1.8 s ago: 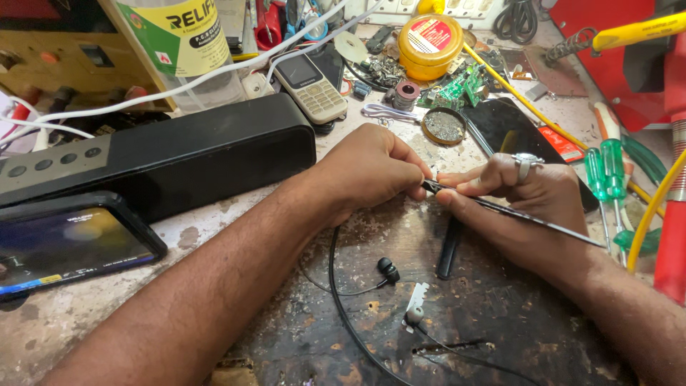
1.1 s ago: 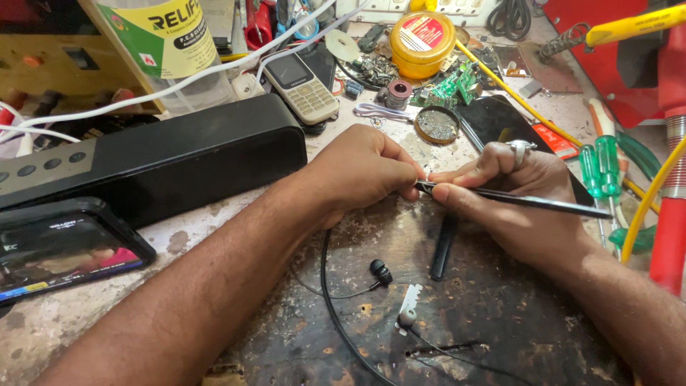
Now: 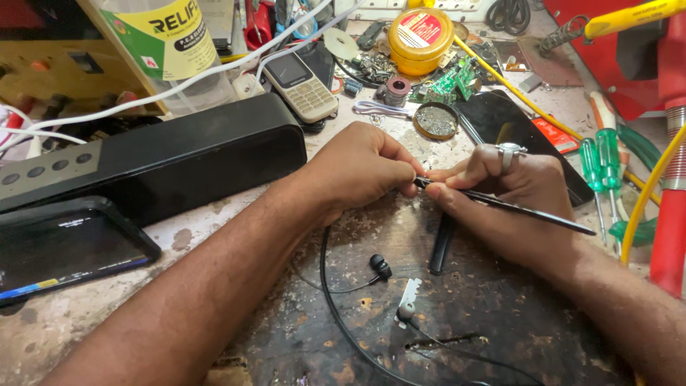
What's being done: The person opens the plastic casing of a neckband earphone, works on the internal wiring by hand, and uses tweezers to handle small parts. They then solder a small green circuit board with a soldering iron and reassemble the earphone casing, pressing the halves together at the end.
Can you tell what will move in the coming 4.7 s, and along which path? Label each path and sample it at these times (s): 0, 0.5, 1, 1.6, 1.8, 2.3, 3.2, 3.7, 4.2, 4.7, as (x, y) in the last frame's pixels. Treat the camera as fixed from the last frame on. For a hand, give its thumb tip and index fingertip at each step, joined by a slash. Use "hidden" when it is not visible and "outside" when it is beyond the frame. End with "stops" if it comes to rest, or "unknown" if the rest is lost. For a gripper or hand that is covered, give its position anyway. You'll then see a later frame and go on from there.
metal tweezers: (509, 207) (513, 195) (510, 201) (492, 228) (493, 227) (492, 226) (525, 201) (503, 224) (507, 217) (509, 216)
right hand: (438, 192)/(459, 196) (440, 187)/(461, 191) (438, 190)/(457, 192) (429, 201)/(451, 197) (429, 200)/(454, 196) (427, 200)/(452, 195) (453, 172)/(466, 160) (436, 202)/(442, 184) (442, 188)/(444, 178) (445, 188)/(445, 181)

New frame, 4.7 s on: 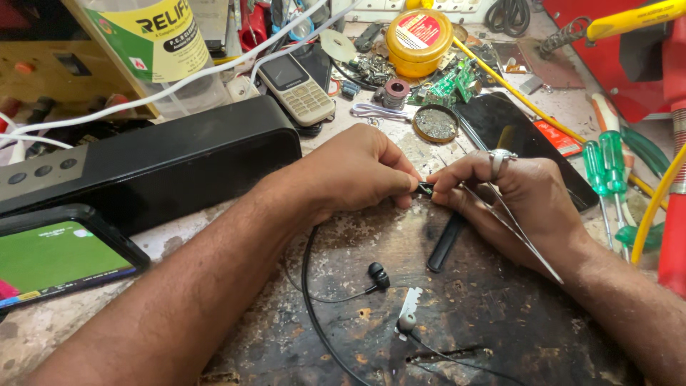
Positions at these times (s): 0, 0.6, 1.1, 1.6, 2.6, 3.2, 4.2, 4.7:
black neckband earphone: (424, 190) (429, 191) (428, 186) (425, 184) (430, 182) (428, 180) (432, 147) (416, 174)
metal tweezers: (510, 221) (515, 219) (516, 219) (496, 233) (493, 227) (490, 226) (577, 163) (504, 148)
left hand: (412, 185)/(416, 191) (415, 186)/(415, 194) (418, 182)/(416, 195) (418, 181)/(415, 197) (422, 177)/(418, 193) (424, 176)/(419, 195) (407, 149)/(408, 163) (390, 175)/(388, 175)
right hand: (444, 192)/(444, 185) (441, 197)/(442, 182) (442, 196)/(438, 183) (440, 191)/(433, 177) (433, 197)/(439, 171) (432, 191)/(437, 173) (533, 124)/(531, 80) (473, 152)/(483, 124)

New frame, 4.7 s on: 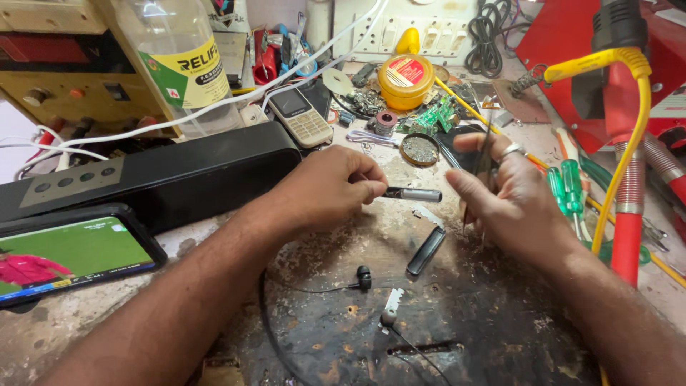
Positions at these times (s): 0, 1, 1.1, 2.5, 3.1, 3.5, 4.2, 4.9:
black neckband earphone: (403, 193) (396, 199) (396, 197) (395, 210) (401, 215) (395, 200) (393, 199) (390, 205)
metal tweezers: (479, 172) (413, 191) stops
black plastic casing cover: (426, 251) (426, 251) (426, 251) (426, 251) (426, 251) (427, 252) (451, 198) (404, 204)
left hand: (380, 193)/(378, 193) (375, 202)/(376, 206) (375, 199)/(377, 203) (377, 205)/(380, 222) (377, 214)/(392, 214) (370, 205)/(388, 203) (370, 203)/(382, 200) (367, 202)/(386, 206)
right hand: (454, 175)/(463, 151) (446, 190)/(443, 171) (442, 197)/(439, 169) (417, 219)/(416, 195) (415, 226)/(413, 198) (437, 233)/(433, 214) (458, 203)/(450, 166) (411, 218)/(408, 194)

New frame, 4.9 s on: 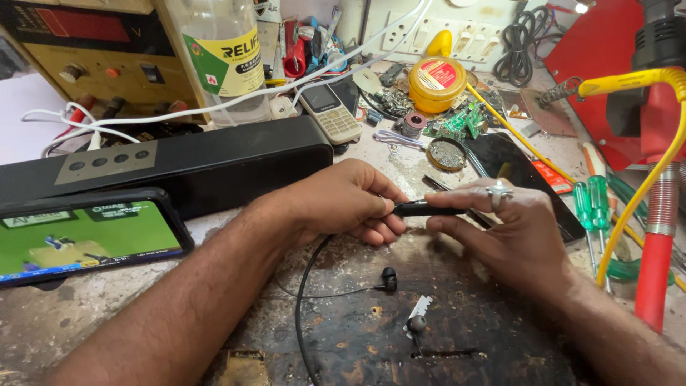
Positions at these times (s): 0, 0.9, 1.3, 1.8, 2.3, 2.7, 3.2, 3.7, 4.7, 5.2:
black neckband earphone: (413, 209) (410, 210) (411, 210) (414, 211) (415, 210) (416, 208) (427, 194) (435, 191) (435, 201) (445, 211)
black plastic casing cover: (431, 209) (425, 208) (425, 210) (426, 211) (425, 210) (426, 208) (437, 193) (446, 190) (444, 200) (453, 211)
left hand: (390, 204)/(406, 209) (391, 204)/(408, 212) (393, 205)/(408, 214) (408, 228)/(407, 219) (409, 224)/(412, 213) (412, 219)/(410, 212) (413, 206)/(412, 199) (416, 202)/(419, 187) (423, 213)/(419, 199) (429, 223)/(403, 217)
right hand: (435, 224)/(433, 200) (426, 221)/(429, 196) (426, 222)/(428, 202) (429, 223)/(431, 201) (431, 222)/(433, 201) (431, 220)/(434, 201) (454, 204)/(445, 181) (470, 208)/(461, 180) (459, 216)/(452, 187) (448, 229)/(443, 200)

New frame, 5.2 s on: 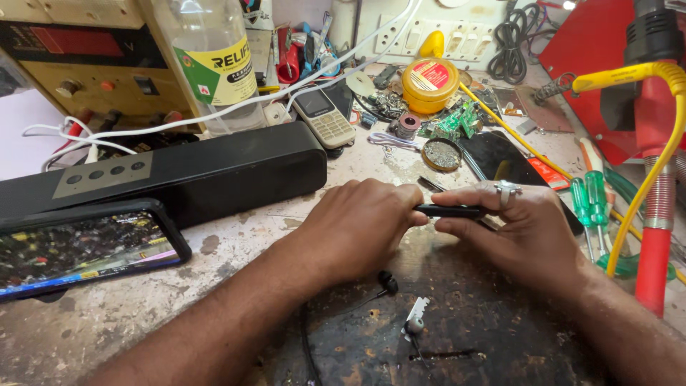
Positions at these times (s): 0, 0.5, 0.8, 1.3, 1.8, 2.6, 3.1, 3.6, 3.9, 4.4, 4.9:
black neckband earphone: (442, 211) (445, 192) (445, 194) (460, 202) (452, 208) (438, 217) (430, 218) (453, 206) (446, 212) (433, 216) (426, 196)
black plastic casing cover: (450, 211) (458, 192) (459, 195) (475, 205) (465, 212) (454, 224) (452, 228) (469, 212) (460, 214) (446, 216) (439, 196)
left hand: (426, 223)/(401, 219) (415, 209)/(414, 196) (419, 213)/(420, 192) (404, 189)/(412, 190) (404, 198)/(416, 196) (415, 205)/(407, 205) (398, 210)/(401, 201) (398, 187)/(392, 187) (419, 219)/(417, 208) (413, 213)/(404, 226) (406, 193)/(399, 195)
right hand: (446, 229)/(440, 200) (454, 208)/(455, 184) (443, 204)/(449, 176) (442, 212)/(455, 187) (440, 213)/(448, 200) (420, 221)/(419, 198) (419, 223)/(415, 206) (444, 217)/(444, 193) (437, 221)/(445, 189) (425, 227)/(431, 194) (455, 181)/(466, 151)

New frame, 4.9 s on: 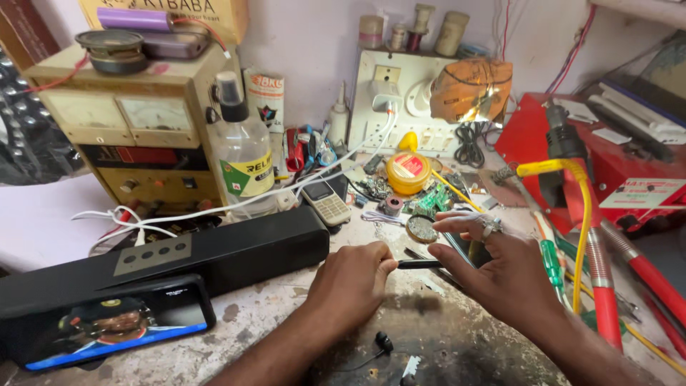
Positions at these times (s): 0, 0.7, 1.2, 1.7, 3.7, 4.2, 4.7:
black neckband earphone: (413, 264) (380, 178) (412, 235) (407, 244) hidden hidden hidden
black plastic casing cover: (423, 264) (393, 170) (423, 231) (420, 240) hidden hidden hidden
small green circuit board: (437, 199) (437, 199) (437, 199) (437, 199) (437, 199) (437, 202) (432, 244)
left hand: (396, 262)/(390, 263) (351, 198)/(358, 205) (392, 247)/(393, 260) (402, 268)/(385, 261) unknown
right hand: (434, 251)/(441, 226) (430, 377)/(407, 337) (411, 286)/(406, 268) (409, 289)/(403, 266) (456, 242)/(458, 234) (439, 210)/(431, 193) (446, 223)/(441, 221)

